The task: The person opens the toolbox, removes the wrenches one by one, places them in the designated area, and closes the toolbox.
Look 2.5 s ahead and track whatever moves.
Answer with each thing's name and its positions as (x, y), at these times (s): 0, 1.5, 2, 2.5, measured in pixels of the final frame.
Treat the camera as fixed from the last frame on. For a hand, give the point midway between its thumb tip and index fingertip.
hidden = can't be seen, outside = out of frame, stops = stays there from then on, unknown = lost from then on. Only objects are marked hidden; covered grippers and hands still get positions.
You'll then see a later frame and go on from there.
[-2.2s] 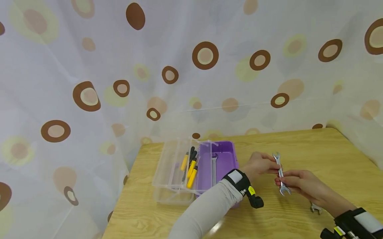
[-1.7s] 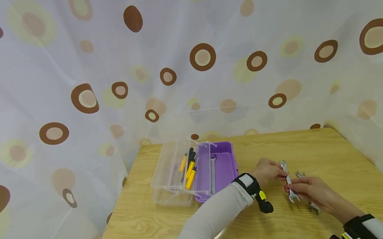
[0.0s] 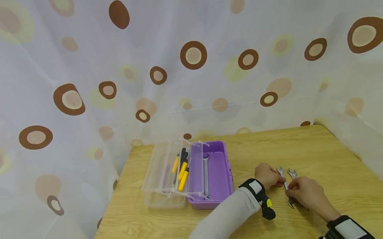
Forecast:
left hand: (285, 177) (284, 178) (283, 178) (267, 164)
right hand: (288, 188) (288, 189) (287, 185) (266, 169)

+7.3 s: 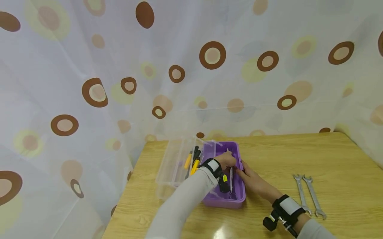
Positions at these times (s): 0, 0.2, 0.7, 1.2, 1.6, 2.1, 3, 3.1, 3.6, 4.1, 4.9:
large steel combination wrench with ring end: (231, 174) (233, 173) (233, 171) (234, 169) (235, 168) (234, 169) (238, 171) (239, 172) (250, 174) (266, 180) (281, 189)
left hand: (238, 163) (239, 163) (237, 155) (238, 156) (240, 154) (237, 153) (241, 155) (243, 155) (254, 157) (269, 164) (282, 171)
right hand: (240, 161) (240, 161) (239, 162) (245, 159) (244, 159) (232, 162) (234, 172) (235, 172) (247, 173) (261, 179) (276, 188)

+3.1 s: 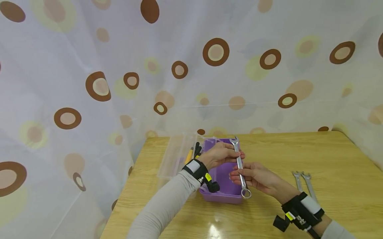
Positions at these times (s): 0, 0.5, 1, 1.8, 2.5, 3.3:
large steel combination wrench with ring end: (241, 168) (251, 170) (266, 176) (281, 185) (288, 189) (289, 189)
left hand: (244, 152) (255, 154) (270, 161) (282, 168) (287, 170) (288, 171)
right hand: (237, 168) (248, 169) (262, 175) (276, 184) (284, 188) (289, 190)

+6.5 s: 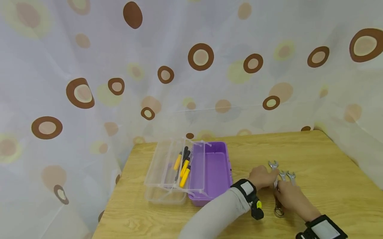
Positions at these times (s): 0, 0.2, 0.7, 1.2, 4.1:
right hand: (275, 187) (274, 183) (251, 169) (237, 166) unknown

